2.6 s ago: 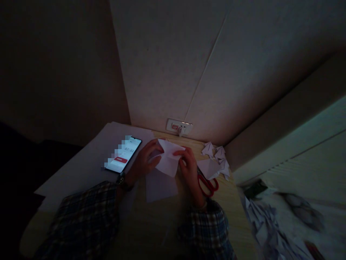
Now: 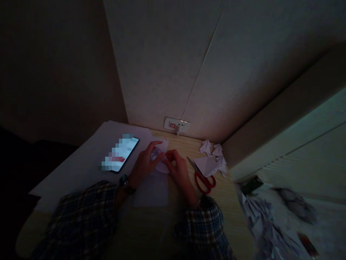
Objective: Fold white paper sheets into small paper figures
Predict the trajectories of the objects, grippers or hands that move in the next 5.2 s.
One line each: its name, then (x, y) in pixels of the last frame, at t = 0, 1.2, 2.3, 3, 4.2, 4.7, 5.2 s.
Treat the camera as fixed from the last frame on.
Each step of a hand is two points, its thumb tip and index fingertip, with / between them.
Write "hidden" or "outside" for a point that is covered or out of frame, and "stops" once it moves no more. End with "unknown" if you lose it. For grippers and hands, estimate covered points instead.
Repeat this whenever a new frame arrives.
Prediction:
white origami paper: (161, 157) (160, 159) (157, 154) (158, 159) (158, 168) (159, 165) (168, 146)
right hand: (164, 157)/(165, 157) (169, 155)/(172, 152) (171, 154)/(171, 152) (170, 154)/(170, 157) (176, 154)/(170, 151) (172, 159)/(168, 153) (170, 153)/(170, 151)

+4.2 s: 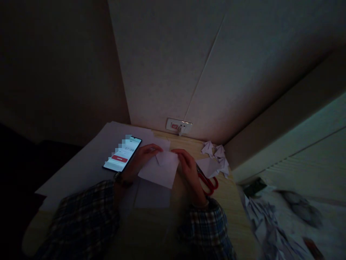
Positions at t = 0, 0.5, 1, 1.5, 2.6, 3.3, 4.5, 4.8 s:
white origami paper: (161, 168) (161, 165) (170, 147) (172, 150) (167, 147) (171, 155) (166, 154) (166, 157)
left hand: (160, 151)/(161, 152) (156, 141)/(163, 152) (167, 153)/(165, 153) (167, 155)/(165, 148) (163, 152)/(160, 149) (167, 161)/(167, 153) (164, 152)/(162, 150) (167, 158)/(168, 154)
right hand: (178, 154)/(172, 152) (174, 160)/(170, 154) (172, 154)/(172, 152) (178, 152)/(177, 151) (172, 156)/(172, 156) (174, 155)/(173, 153) (169, 163)/(168, 152) (173, 154)/(172, 154)

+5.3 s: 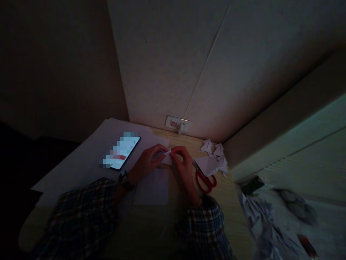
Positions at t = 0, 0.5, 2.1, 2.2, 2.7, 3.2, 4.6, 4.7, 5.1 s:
white origami paper: (165, 156) (166, 157) (169, 145) (169, 145) (167, 148) (160, 150) (157, 151) (159, 148) (167, 151)
left hand: (168, 155)/(168, 153) (166, 156)/(168, 154) (168, 151)/(166, 152) (168, 151)/(165, 153) (166, 151)/(161, 154) (162, 144)/(165, 145) (153, 143)/(154, 148) (158, 145)/(154, 153) (164, 149)/(159, 155)
right hand: (172, 152)/(172, 153) (172, 153)/(172, 155) (168, 156)/(164, 155) (167, 157)/(164, 156) (174, 151)/(173, 153) unknown

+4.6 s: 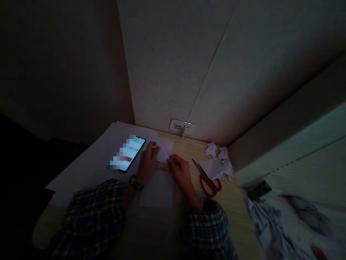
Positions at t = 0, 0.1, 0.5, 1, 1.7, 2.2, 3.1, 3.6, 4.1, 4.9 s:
white origami paper: (162, 153) (164, 151) (171, 154) (171, 161) (169, 158) (170, 162) (170, 151) (169, 153) (171, 154) (168, 150)
left hand: (158, 146)/(158, 150) (162, 147)/(159, 155) (169, 151)/(163, 157) (170, 153)/(166, 158) (170, 156)/(164, 162) (170, 158)/(168, 165) (164, 150)/(162, 158) (162, 145)/(163, 149) (166, 146)/(165, 147) (167, 150)/(165, 141)
right hand: (167, 158)/(169, 167) (169, 157)/(170, 167) (173, 155)/(175, 162) (175, 155)/(175, 160) (174, 156)/(174, 158) (177, 155)/(176, 161) (180, 154)/(177, 161) (181, 153)/(175, 157) (178, 155)/(173, 154) (172, 157)/(170, 155)

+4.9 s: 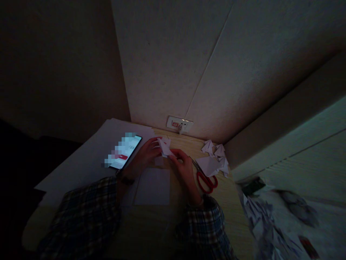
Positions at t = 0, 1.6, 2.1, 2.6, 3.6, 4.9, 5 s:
white origami paper: (165, 147) (168, 150) (164, 150) (163, 154) (162, 152) stops
left hand: (164, 147)/(162, 139) (165, 152)/(163, 146) (161, 148)/(161, 147) (163, 149)/(161, 144) (168, 151)/(165, 148) unknown
right hand: (169, 154)/(167, 152) (174, 152)/(172, 158) (174, 154)/(168, 151) (175, 160)/(164, 156) (171, 153)/(172, 155) (174, 157)/(169, 153) (174, 158)/(168, 153)

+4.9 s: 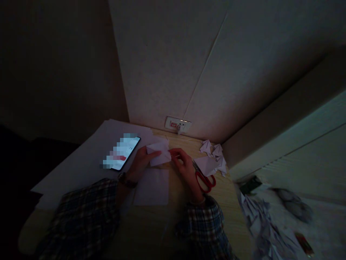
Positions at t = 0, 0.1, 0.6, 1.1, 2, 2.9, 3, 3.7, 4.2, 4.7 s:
white origami paper: (159, 153) (159, 153) (163, 155) (165, 156) (165, 156) (165, 156) (165, 156) (162, 155) (163, 156) (167, 154)
right hand: (172, 157)/(168, 153) (172, 158)/(167, 154) (172, 154)/(172, 156) (174, 152)/(175, 157) (175, 152)/(177, 154) (175, 152)/(178, 154) (175, 151)/(179, 154) (169, 153)/(170, 156) (169, 153)/(172, 161) (173, 152)/(175, 155)

